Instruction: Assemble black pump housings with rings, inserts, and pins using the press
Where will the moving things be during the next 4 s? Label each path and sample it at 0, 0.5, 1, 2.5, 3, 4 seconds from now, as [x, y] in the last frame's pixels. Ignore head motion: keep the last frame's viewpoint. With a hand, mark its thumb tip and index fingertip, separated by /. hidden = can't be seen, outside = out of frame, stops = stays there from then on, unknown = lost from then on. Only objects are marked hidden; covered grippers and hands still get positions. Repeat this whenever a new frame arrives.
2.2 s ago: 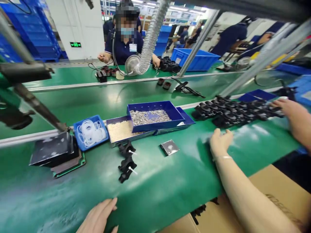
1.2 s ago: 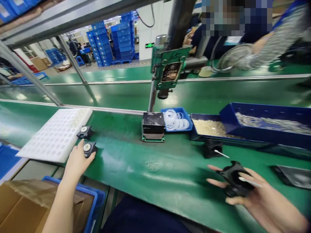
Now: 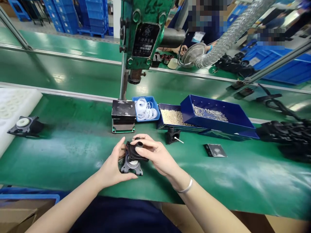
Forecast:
black pump cover with white shaft: [137, 151] [135, 161] [144, 154] [161, 134] [158, 134] [145, 136]
black square pump housing: [132, 167] [127, 165] [130, 159] [132, 159] stops
white impeller rotor: [133, 162] [133, 157] [132, 151] [141, 140] [141, 138] [120, 128]
left hand: [135, 177]/[123, 138] [136, 178]/[126, 140] [136, 173]/[127, 139] [130, 147]/[133, 141] [130, 146]/[132, 139] [116, 131]/[117, 127]
right hand: [136, 149]/[131, 144] [132, 164]/[129, 157] [147, 156]/[142, 149] [167, 131]/[161, 128] [162, 130]/[158, 127] [148, 134]/[146, 131]

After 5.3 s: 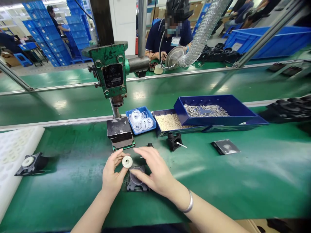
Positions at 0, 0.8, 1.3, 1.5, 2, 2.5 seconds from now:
black square pump housing: [137, 180] [137, 174] [137, 173] [137, 173] [138, 171] [136, 176]
white impeller rotor: [127, 162] [159, 124] [169, 115] [167, 116] [159, 138] [137, 149]
left hand: [127, 164]/[121, 151] [138, 179]/[135, 156] unknown
right hand: [134, 169]/[133, 150] [151, 132]/[154, 121] [160, 121]/[162, 111] [162, 120]/[163, 110] [157, 146]/[156, 136] [135, 158]/[133, 146]

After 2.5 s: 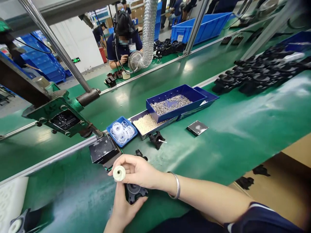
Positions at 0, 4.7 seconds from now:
white impeller rotor: [119, 173] [57, 213]
left hand: [140, 193]/[125, 173] [63, 213]/[47, 214]
right hand: [117, 186]/[117, 170] [154, 169]/[151, 165]

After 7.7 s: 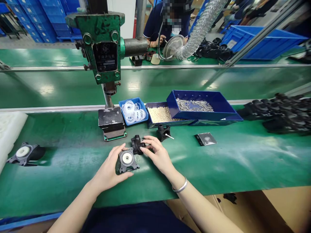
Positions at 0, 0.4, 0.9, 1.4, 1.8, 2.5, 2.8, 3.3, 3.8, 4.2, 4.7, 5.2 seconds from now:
black pump cover with white shaft: [138, 144] [148, 139] [132, 149] [129, 159] [129, 160] [130, 161] [129, 161] [128, 161] [103, 113] [107, 107] [106, 108] [132, 154]
black square pump housing: [127, 162] [127, 162] [127, 163] [122, 166] [121, 166] [122, 167] [121, 167] [122, 169] [102, 125] [105, 117] [104, 118] [131, 164]
press lever with red knob: [141, 19] [141, 19] [141, 19] [141, 19] [141, 19] [141, 19] [141, 19] [141, 19] [141, 19] [155, 74] [147, 80] [142, 15]
left hand: [131, 174]/[125, 145] [129, 171]/[123, 146] [130, 174]/[119, 145] [130, 175]/[120, 145] [130, 175]/[120, 146] [131, 176]/[120, 145] [131, 175]/[121, 146] [132, 177]/[128, 157] [109, 128]/[102, 108] [112, 122]/[105, 103] [111, 120]/[104, 101] [130, 165]/[129, 149]
right hand: [143, 148]/[142, 143] [155, 134]/[146, 134] [134, 147]/[133, 144] [128, 164]/[126, 157] [130, 165]/[126, 159] [130, 166]/[127, 160] [129, 165]/[127, 159] [127, 165]/[126, 148] unknown

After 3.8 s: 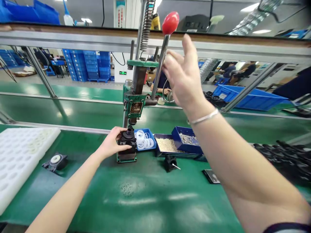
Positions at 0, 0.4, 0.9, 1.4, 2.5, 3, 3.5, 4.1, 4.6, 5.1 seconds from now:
black pump cover with white shaft: [128, 134] [131, 130] [130, 131] [145, 175] [151, 178] stops
black square pump housing: [127, 142] [129, 137] [128, 138] [144, 183] [150, 187] stops
press lever with red knob: [162, 57] [166, 114] [163, 119] [159, 90] stops
small silver screw: hidden hidden hidden hidden hidden [153, 170] [144, 171] [144, 171] hidden hidden
small silver screws: hidden hidden hidden hidden [188, 132] [157, 170] [165, 159] [159, 186] [156, 183] [155, 187]
left hand: [130, 146]/[127, 131] [132, 142]/[129, 127] [132, 140]/[128, 126] [142, 187]/[142, 170] [146, 182]/[145, 162] [153, 167]/[151, 170] [142, 167]/[142, 169] [143, 173]/[146, 166] [142, 181]/[145, 172] [148, 195]/[145, 168]
right hand: [168, 60]/[181, 28] [189, 148]/[192, 164] [179, 152]/[180, 166] [175, 106]/[173, 101] [184, 126]/[185, 129] [155, 169]/[154, 172] [165, 158]/[166, 160] [162, 188]/[158, 190] [162, 189]/[156, 187] [161, 194]/[155, 187]

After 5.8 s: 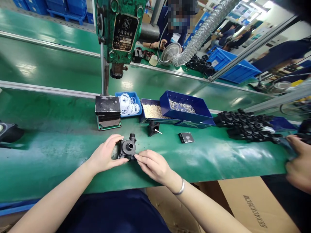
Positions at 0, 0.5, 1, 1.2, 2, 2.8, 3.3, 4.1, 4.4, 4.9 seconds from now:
right hand: [142, 163]/[135, 158] [169, 106]/[168, 107] [168, 105]/[169, 106] [172, 98]/[173, 101] [139, 137]/[135, 137] [139, 141]/[135, 137] [141, 150]/[132, 140] [172, 100]/[172, 101] [179, 94]/[177, 95] [127, 151]/[126, 151]

